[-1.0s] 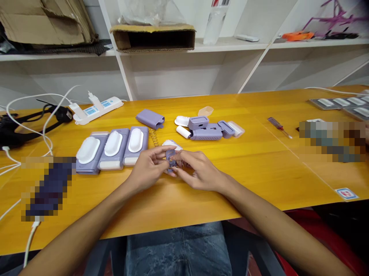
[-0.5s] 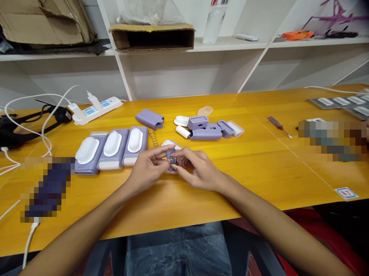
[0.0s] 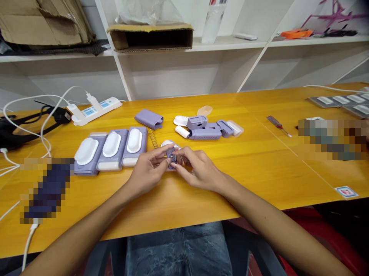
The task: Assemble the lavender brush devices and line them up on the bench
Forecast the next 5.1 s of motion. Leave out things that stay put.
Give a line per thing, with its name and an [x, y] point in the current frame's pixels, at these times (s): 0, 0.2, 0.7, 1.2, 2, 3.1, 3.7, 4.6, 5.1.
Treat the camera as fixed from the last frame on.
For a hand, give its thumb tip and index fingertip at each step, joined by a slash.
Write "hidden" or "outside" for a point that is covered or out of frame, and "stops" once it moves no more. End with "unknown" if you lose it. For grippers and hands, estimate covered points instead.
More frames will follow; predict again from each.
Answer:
small lavender spring holder: [171, 157] [171, 157] [171, 156] [172, 156] [174, 156] [175, 160] [168, 156] [161, 149] [154, 143]
metal coil spring: [180, 159] [180, 159] [179, 158] [181, 158] [182, 159] [180, 161] [178, 156] [168, 125] [165, 117]
white oval cap: [170, 144] [170, 144] [170, 144] [170, 144] [170, 144] [170, 144] [170, 144] [170, 144] [166, 152]
left hand: [174, 159]/[177, 144] [174, 159]/[176, 143] [172, 158]/[175, 143] [169, 157]/[178, 144] [168, 160]/[182, 148] [169, 162]/[187, 150] [173, 156]/[176, 145] [160, 144]/[160, 136] [152, 137]/[152, 130]
right hand: [175, 165]/[173, 157] [174, 164]/[173, 157] [176, 163]/[175, 155] [175, 163]/[176, 156] [172, 163]/[175, 157] [173, 166]/[172, 162] [179, 166]/[174, 153] [197, 138]/[195, 130] [174, 165]/[171, 152]

